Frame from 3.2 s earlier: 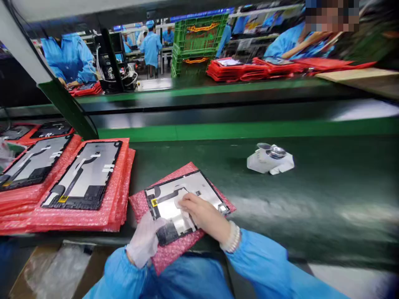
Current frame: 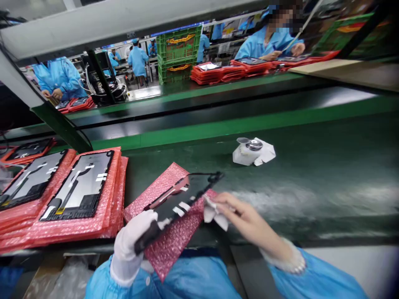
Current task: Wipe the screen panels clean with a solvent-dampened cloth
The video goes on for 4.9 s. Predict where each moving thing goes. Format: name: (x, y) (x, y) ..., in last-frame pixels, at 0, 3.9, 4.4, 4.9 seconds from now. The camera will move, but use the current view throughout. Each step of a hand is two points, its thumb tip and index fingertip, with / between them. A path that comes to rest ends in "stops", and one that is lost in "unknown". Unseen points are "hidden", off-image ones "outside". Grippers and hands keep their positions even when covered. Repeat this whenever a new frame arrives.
white wiping cloth: (215, 213) (181, 209) (169, 203) (162, 205)
screen panel: (178, 208) (120, 136) stops
screen panel: (78, 185) (183, 202) stops
left hand: (147, 235)/(151, 218) (169, 222)/(166, 204) unknown
right hand: (216, 204)/(206, 203) (191, 208)/(181, 202) (169, 205)/(164, 205) (165, 209)/(163, 211)

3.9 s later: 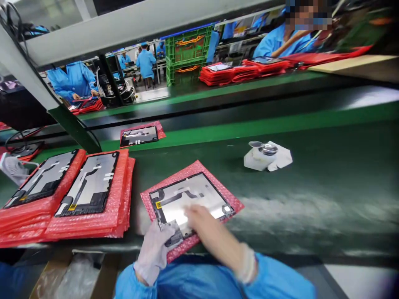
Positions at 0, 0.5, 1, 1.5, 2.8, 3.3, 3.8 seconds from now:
white wiping cloth: (188, 213) (175, 207) (168, 207) (204, 175) hidden (179, 178) (215, 189)
screen panel: (190, 206) (189, 206) (188, 205) (187, 208) hidden hidden (182, 187)
right hand: (199, 212)/(188, 206) (175, 208)/(171, 208) (171, 211)/(169, 214) (199, 181)/(199, 183) unknown

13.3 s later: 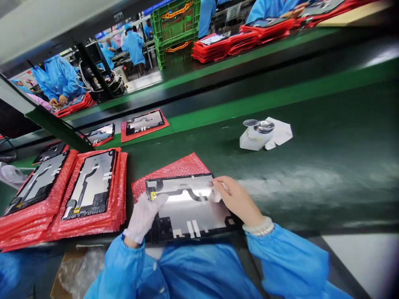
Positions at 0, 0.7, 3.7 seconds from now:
white wiping cloth: (216, 194) (161, 212) (244, 170)
screen panel: (188, 208) (170, 201) (159, 174)
left hand: (163, 192)/(159, 189) (147, 204)/(146, 198) (144, 203)/(149, 191)
right hand: (216, 182)/(212, 183) (172, 215)/(160, 211) (240, 157)/(235, 166)

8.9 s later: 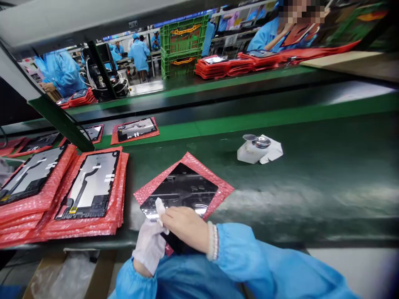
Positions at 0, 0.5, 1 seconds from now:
white wiping cloth: (160, 208) (181, 189) (214, 169)
right hand: (170, 198)/(172, 199) (185, 194)/(186, 198) (220, 174)/(219, 179)

